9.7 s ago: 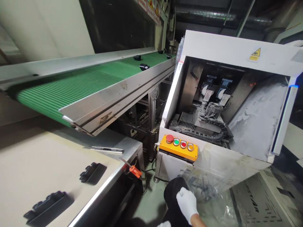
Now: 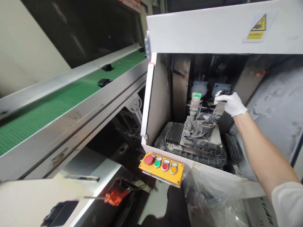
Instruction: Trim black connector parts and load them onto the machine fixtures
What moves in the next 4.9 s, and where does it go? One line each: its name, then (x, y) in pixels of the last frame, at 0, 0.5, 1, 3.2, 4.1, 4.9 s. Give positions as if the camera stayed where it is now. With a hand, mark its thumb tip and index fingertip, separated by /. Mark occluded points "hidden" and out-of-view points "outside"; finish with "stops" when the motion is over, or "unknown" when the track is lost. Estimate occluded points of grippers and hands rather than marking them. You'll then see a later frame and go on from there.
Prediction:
black connector part: hidden outside outside hidden (198, 93) (198, 93)
black connector part: (60, 213) (60, 213) (60, 213) (254, 98) (222, 95) (221, 95)

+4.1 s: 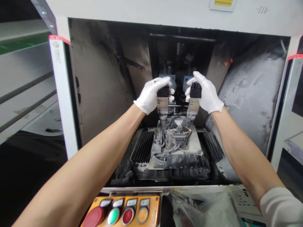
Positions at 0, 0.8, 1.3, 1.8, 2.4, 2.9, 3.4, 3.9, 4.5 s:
black connector part: (196, 90) (195, 90) (199, 86) (180, 105) outside hidden hidden hidden hidden
right hand: (189, 73)/(192, 83) (189, 74)/(190, 83) (185, 91)/(189, 90) (170, 106)/(163, 102) outside unknown

